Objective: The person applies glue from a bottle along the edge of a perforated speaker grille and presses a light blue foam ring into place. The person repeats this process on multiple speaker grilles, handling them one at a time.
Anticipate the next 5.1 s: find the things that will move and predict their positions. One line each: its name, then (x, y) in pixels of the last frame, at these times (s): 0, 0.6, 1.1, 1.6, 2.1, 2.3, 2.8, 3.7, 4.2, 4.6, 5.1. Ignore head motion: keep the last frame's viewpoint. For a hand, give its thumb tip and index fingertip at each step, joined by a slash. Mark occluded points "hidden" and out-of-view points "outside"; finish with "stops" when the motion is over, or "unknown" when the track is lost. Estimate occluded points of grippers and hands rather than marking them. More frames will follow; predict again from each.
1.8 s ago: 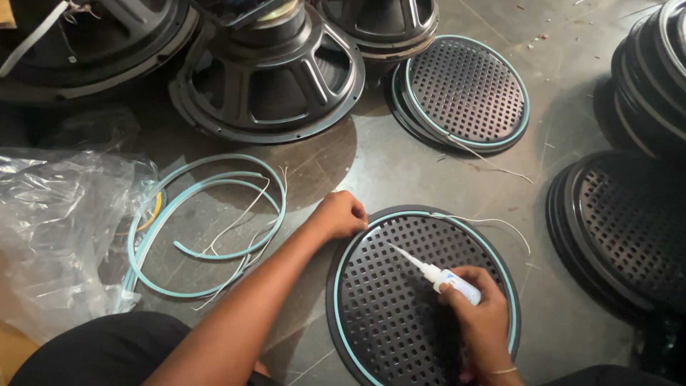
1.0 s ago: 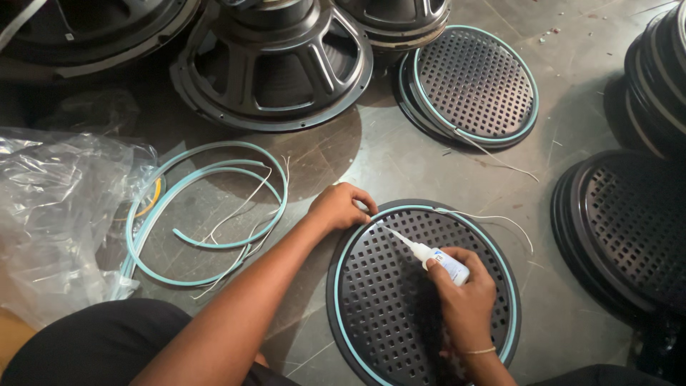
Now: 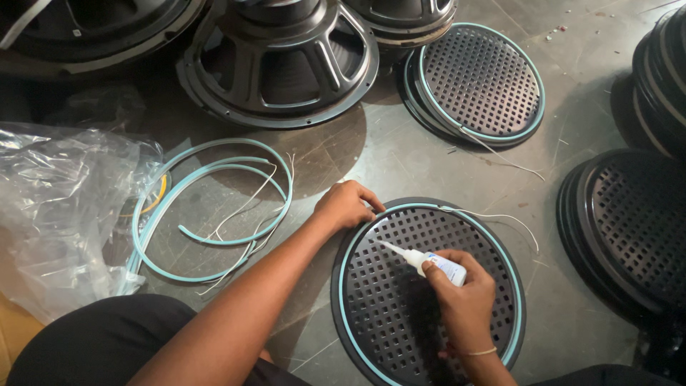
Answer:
white glue bottle with thin nozzle: (438, 267) (433, 270) (452, 255) (447, 257) (502, 275) (581, 274) (556, 285) stops
black perforated speaker grille with light blue ring: (429, 294) (428, 293) (427, 293) (424, 293) (423, 294) (425, 294) (426, 292) (415, 284) (426, 283) (433, 288) (429, 290)
left hand: (375, 222)/(381, 208) (374, 223)/(380, 208) (373, 222)/(380, 207) (371, 221)/(382, 206) (374, 222)/(383, 208) (378, 222)/(384, 210) (375, 224)/(383, 212) (362, 221)/(368, 209) (354, 234)/(365, 214) (367, 230)/(365, 223) (368, 229)/(366, 221)
right hand: (429, 263)/(432, 259) (423, 269)/(427, 263) (443, 251)/(451, 248) (437, 252)/(443, 249) (505, 279)/(504, 266) (572, 287)/(575, 267) (533, 280)/(547, 276) (521, 307)/(519, 295) (529, 307)/(518, 304) (520, 308)/(514, 316) (516, 309)/(512, 312)

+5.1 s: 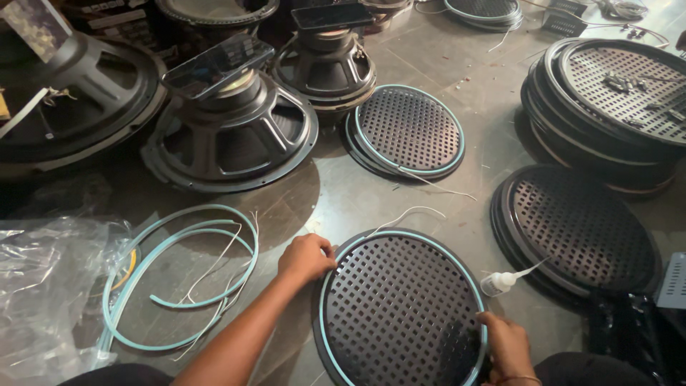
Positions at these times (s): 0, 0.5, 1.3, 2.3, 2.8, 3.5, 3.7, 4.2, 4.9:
black perforated speaker grille with light blue ring: (402, 313) (402, 315) (388, 309) (385, 303) (386, 304) (388, 322) (388, 312) stops
left hand: (334, 267)/(331, 260) (334, 266)/(327, 255) (330, 263)/(318, 261) (329, 264)/(318, 262) (330, 264)/(318, 260) (330, 260)/(318, 257) stops
right hand: (484, 315)/(484, 319) (485, 312)/(487, 321) (474, 313)/(480, 328) (454, 319)/(479, 323) (453, 318)/(478, 322) (456, 312)/(478, 324) (456, 305)/(478, 315) stops

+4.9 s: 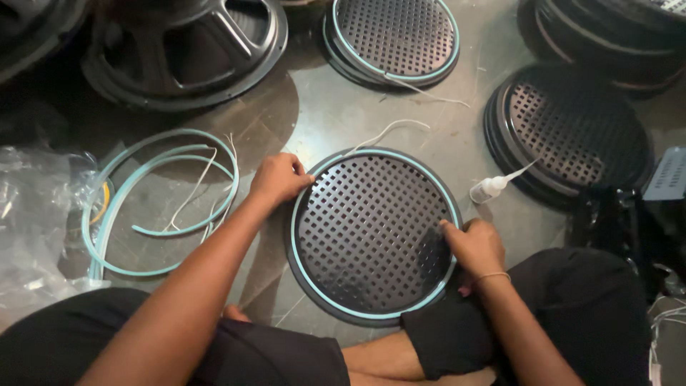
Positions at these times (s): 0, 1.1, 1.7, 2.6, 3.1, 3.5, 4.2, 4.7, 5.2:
left hand: (312, 178)/(299, 176) (312, 176)/(300, 174) (312, 180)/(299, 177) (311, 181)/(299, 177) (309, 181)/(296, 176) (312, 178)/(300, 175) (304, 168)/(295, 166) (312, 160)/(304, 157) (316, 159)/(311, 157)
right hand: (445, 223)/(463, 237) (444, 222)/(463, 234) (443, 225)/(463, 238) (442, 224)/(462, 236) (441, 225)/(461, 238) (448, 222)/(464, 237) (461, 215)/(458, 219) (478, 209)/(478, 207) (476, 188)/(490, 176)

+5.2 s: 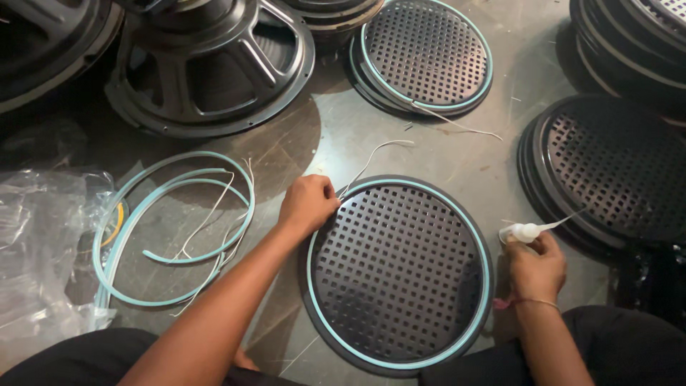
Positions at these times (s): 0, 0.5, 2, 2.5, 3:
white glue bottle with thin nozzle: (519, 234) (414, 249) (386, 274) stops
left hand: (335, 201)/(330, 199) (328, 211)/(330, 202) stops
right hand: (508, 238)/(524, 225) (413, 261)/(411, 243) (377, 278)/(384, 263) stops

